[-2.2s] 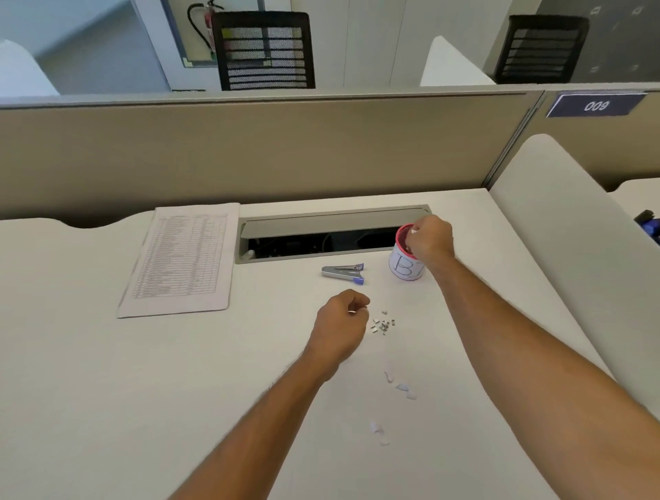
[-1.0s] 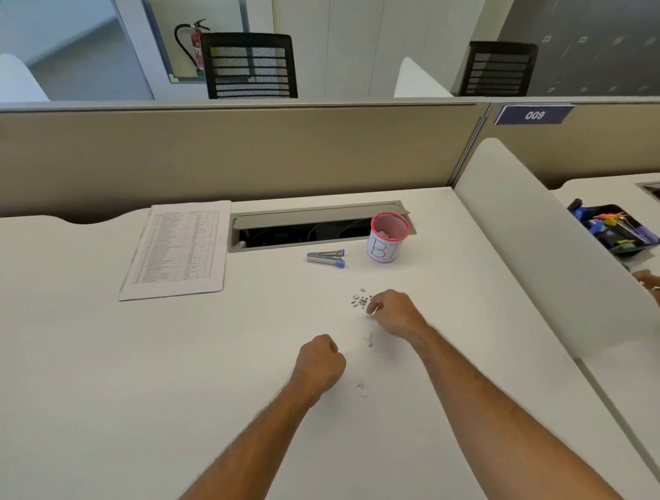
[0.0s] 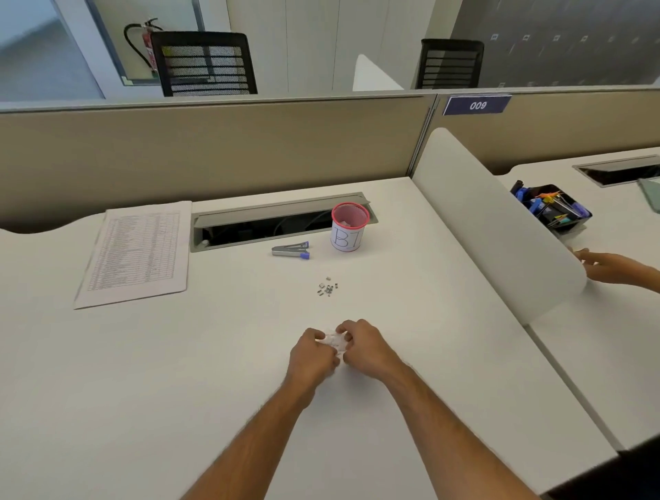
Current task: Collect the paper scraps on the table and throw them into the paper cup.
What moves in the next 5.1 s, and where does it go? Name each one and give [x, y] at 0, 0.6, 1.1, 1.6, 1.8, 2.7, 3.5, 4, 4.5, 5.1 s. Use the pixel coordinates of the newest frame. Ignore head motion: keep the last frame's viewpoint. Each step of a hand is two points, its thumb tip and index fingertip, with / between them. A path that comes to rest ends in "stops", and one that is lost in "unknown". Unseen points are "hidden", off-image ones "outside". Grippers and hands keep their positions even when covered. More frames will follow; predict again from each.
white paper scraps: [335, 341] [323, 335] [327, 324] [340, 246] [345, 217] [343, 220] hidden hidden hidden hidden
left hand: [330, 354]/[329, 340] [301, 349]/[305, 329] [293, 342]/[301, 324] [298, 302]/[304, 286] [293, 279]/[301, 266] [277, 281]/[290, 273] [315, 294]/[313, 275] [291, 301]/[297, 283] [281, 293]/[289, 276] [288, 289]/[298, 274]
right hand: [349, 351]/[339, 333] [318, 334]/[323, 335] [337, 326]/[331, 327] [353, 249]/[348, 247] [347, 219]/[346, 219] [348, 204]/[347, 206] [334, 290]/[326, 279] [317, 292]/[319, 279] [325, 284]/[326, 282] [339, 259]/[337, 259]

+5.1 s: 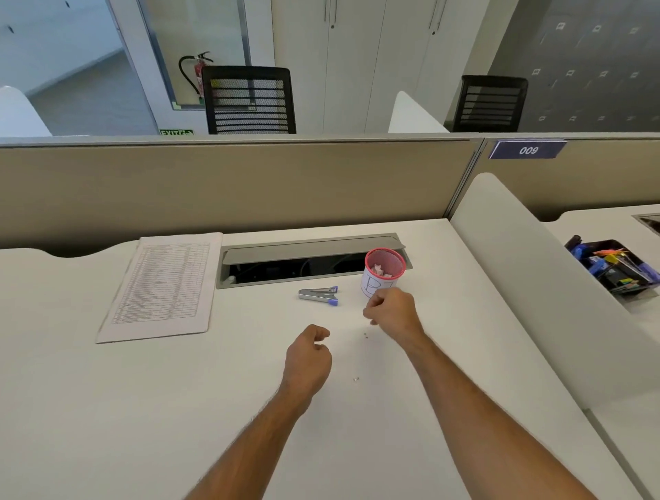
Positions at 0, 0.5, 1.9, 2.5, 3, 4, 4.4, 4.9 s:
left hand: [314, 346]/[326, 328] [317, 333]/[328, 316] [315, 366]/[325, 345] [309, 387]/[322, 363] [310, 385]/[322, 361] [309, 348]/[322, 329] stops
right hand: [371, 314]/[370, 314] [379, 254]/[381, 253] [374, 350]/[358, 348] [368, 376]/[359, 362] [370, 377]/[360, 376] [384, 256]/[383, 257] [376, 263]/[383, 256] [378, 269]/[372, 273]

